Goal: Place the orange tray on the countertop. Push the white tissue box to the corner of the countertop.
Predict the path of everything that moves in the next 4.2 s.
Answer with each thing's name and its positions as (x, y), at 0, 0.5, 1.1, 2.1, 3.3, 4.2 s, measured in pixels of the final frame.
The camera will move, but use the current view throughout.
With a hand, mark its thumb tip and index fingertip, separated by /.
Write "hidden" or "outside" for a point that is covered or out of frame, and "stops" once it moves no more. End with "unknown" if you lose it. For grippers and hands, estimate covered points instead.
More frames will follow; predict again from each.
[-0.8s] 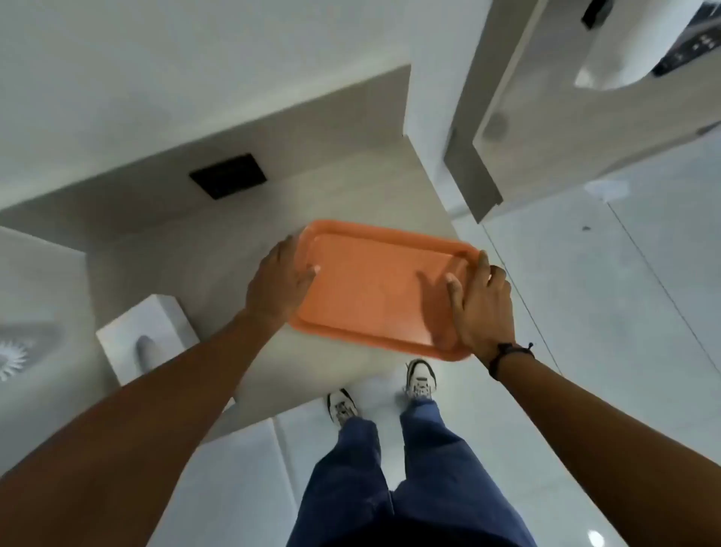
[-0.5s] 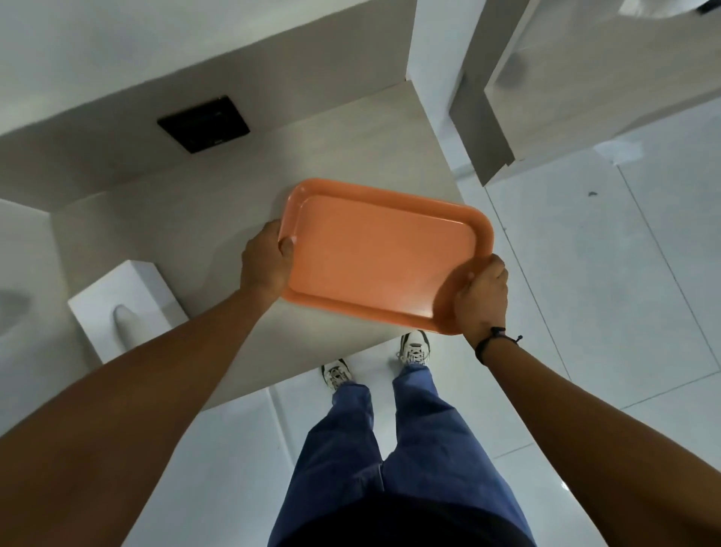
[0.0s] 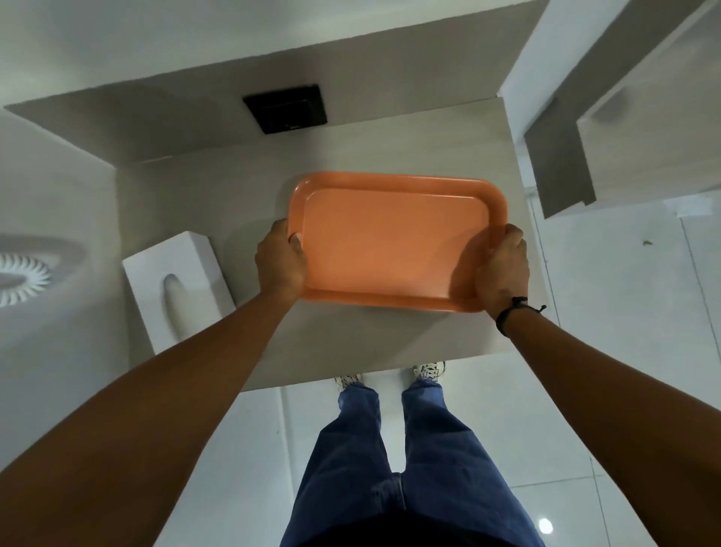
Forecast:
orange plastic tray: (397, 241) (349, 213) (347, 207) (332, 183) (326, 187) (326, 187)
white tissue box: (180, 298) (180, 298) (180, 298) (180, 298) (143, 266) (114, 230)
left hand: (292, 234)/(289, 224) (246, 226)/(243, 220) (314, 272)/(286, 241) (271, 245)/(221, 218) (196, 269)/(125, 260) (171, 260)/(108, 246)
right hand: (500, 245)/(504, 236) (448, 199)/(450, 183) (391, 259)/(409, 220) (330, 262)/(342, 212) (284, 337)/(259, 299) (253, 320)/(241, 276)

